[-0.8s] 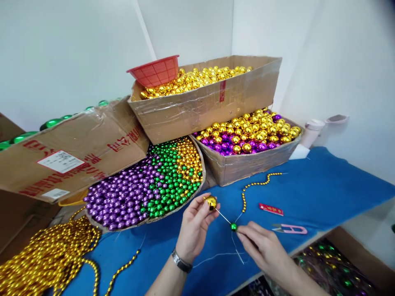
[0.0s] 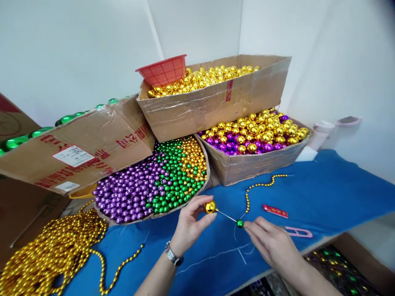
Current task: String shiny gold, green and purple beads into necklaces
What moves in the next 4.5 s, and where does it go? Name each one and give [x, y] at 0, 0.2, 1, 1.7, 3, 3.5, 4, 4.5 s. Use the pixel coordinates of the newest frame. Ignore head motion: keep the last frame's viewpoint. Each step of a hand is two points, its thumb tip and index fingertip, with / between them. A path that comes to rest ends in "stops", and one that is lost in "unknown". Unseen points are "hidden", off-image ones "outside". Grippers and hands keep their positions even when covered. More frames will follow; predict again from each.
long beading needle: [229, 218] [228, 220] [218, 212] [226, 210] [227, 209] [216, 212] [212, 215] [213, 217]
small green bead: [239, 224] [238, 225] [232, 222] [235, 219] [238, 219] [228, 221] [224, 224] [221, 222]
large gold bead: [210, 207] [213, 209] [224, 215] [228, 212] [230, 211] [219, 214] [214, 216] [212, 216]
left hand: [216, 215]/[215, 201] [218, 217]/[213, 199] [200, 206]/[201, 194] [192, 179]/[195, 179] [157, 167]/[159, 167] [172, 176]/[173, 174] [190, 197]/[191, 195] [202, 209]/[200, 202]
right hand: [251, 232]/[243, 229] [247, 232]/[238, 231] [238, 232]/[231, 226] [244, 229]/[238, 224] [244, 229]/[239, 223] [234, 229]/[228, 225] [231, 232]/[224, 229] [229, 230]/[224, 225]

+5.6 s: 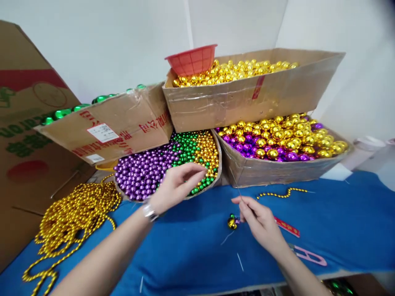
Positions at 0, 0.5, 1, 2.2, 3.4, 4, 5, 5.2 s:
long beading needle: [241, 198] [221, 197] [174, 230] [191, 241] [193, 236] [194, 236] [198, 236] [199, 235]
small green bead: [232, 216] [237, 218] [242, 221] stops
large gold bead: [232, 224] [229, 228] [226, 233] stops
small purple bead: [238, 221] hidden hidden [223, 232] stops
extra-large green bead: hidden hidden [23, 290] [165, 237] [168, 231] [171, 230] [177, 231] [181, 231]
right hand: [241, 205]/[234, 202] [226, 207]/[217, 208] [197, 243]/[188, 240] [202, 253]/[195, 249] [204, 247]/[198, 244] [206, 247]/[200, 246] [209, 248]/[204, 245] [209, 246]/[203, 243]

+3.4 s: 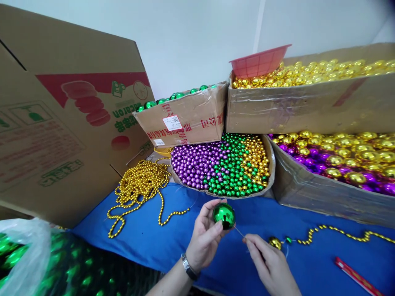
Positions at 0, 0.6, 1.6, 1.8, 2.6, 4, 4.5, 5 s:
long beading needle: [238, 231] [239, 231] [243, 234] [244, 233] [257, 213] [262, 213] [255, 213] [256, 218]
extra-large green bead: [224, 216] [226, 217] [232, 220] [236, 222] [260, 220] [265, 218] [258, 219] [257, 221]
small gold bead: hidden hidden hidden hidden hidden [249, 189] [241, 190] [246, 199]
left hand: [223, 223]/[220, 203] [223, 220]/[222, 203] [232, 229]/[228, 205] [238, 234]/[234, 208] [256, 166]/[257, 168] [249, 188]/[255, 185] [244, 189]/[248, 186] [249, 199]/[251, 193]
right hand: [250, 247]/[243, 241] [252, 248]/[245, 244] [255, 250]/[248, 245] [256, 248]/[248, 243] [277, 240]/[269, 241] [282, 241]/[275, 239] [276, 240]/[270, 241] [273, 241]/[267, 244]

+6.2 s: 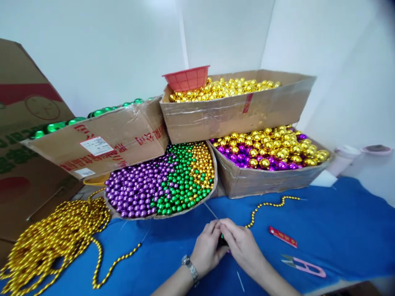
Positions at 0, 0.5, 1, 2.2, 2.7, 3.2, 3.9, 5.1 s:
long beading needle: [212, 213] [302, 183] hidden [232, 218] [229, 232] [229, 232] [233, 231] [226, 217]
extra-large green bead: [222, 239] [223, 221] stops
large purple bead: hidden hidden hidden [212, 206] [208, 206] [209, 208] [217, 212] [233, 225]
left hand: [228, 246]/[228, 226] [223, 225]/[233, 202] [241, 158]/[240, 153] [209, 203]/[213, 194] [207, 204]/[207, 196] [209, 207]/[209, 197] [224, 218]/[218, 202] [199, 187]/[202, 187]
right hand: [225, 226]/[218, 226] [285, 211]/[271, 208] unknown

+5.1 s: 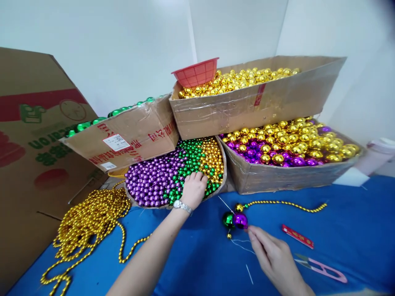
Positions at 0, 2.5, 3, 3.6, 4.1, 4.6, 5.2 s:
long beading needle: [233, 212] [233, 221] [231, 227] [234, 220] [234, 207] [244, 202] [234, 209]
large purple bead: [240, 220] [235, 224] [231, 228] [237, 226] [242, 220] [251, 215] [242, 224]
small green bead: hidden hidden hidden [231, 215] [237, 210] [246, 205] [236, 213]
right hand: [253, 238]/[246, 232] [245, 239]/[242, 235] [239, 241]/[236, 236] [247, 238]/[242, 239] [251, 233]/[246, 234] [258, 227]/[255, 230] [252, 240]/[246, 236]

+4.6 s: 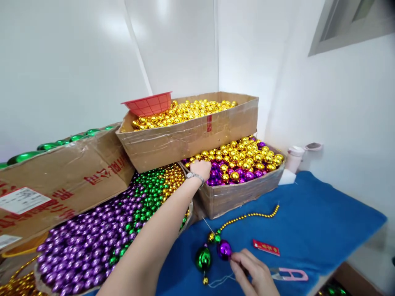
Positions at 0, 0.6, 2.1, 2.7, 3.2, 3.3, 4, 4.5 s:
long beading needle: [215, 235] [207, 250] [200, 264] [184, 277] [188, 274] [189, 274] [200, 255] [209, 255]
large purple bead: [225, 250] [217, 266] [209, 282] [199, 295] [203, 290] [203, 290] [211, 273] [221, 270]
small green bead: [218, 238] [209, 253] [203, 268] [190, 283] [193, 279] [193, 279] [202, 261] [212, 258]
large gold bead: hidden [179, 220] [195, 251] [178, 271] [182, 266] [181, 266] [193, 248] [203, 246]
small purple bead: hidden hidden hidden [142, 255] [154, 258] [155, 258] [190, 274] hidden
left hand: [211, 173]/[211, 168] [173, 219]/[177, 213] [114, 255]/[120, 247] [138, 257]/[145, 247] [151, 258]/[159, 248] [151, 259]/[159, 249] [194, 281]/[198, 263] outside
right hand: [233, 263]/[231, 269] [229, 284]/[223, 281] [214, 293]/[212, 268] outside/[205, 279] outside/[209, 276] outside/[209, 277] [223, 288]/[217, 266] [233, 286]/[225, 262]

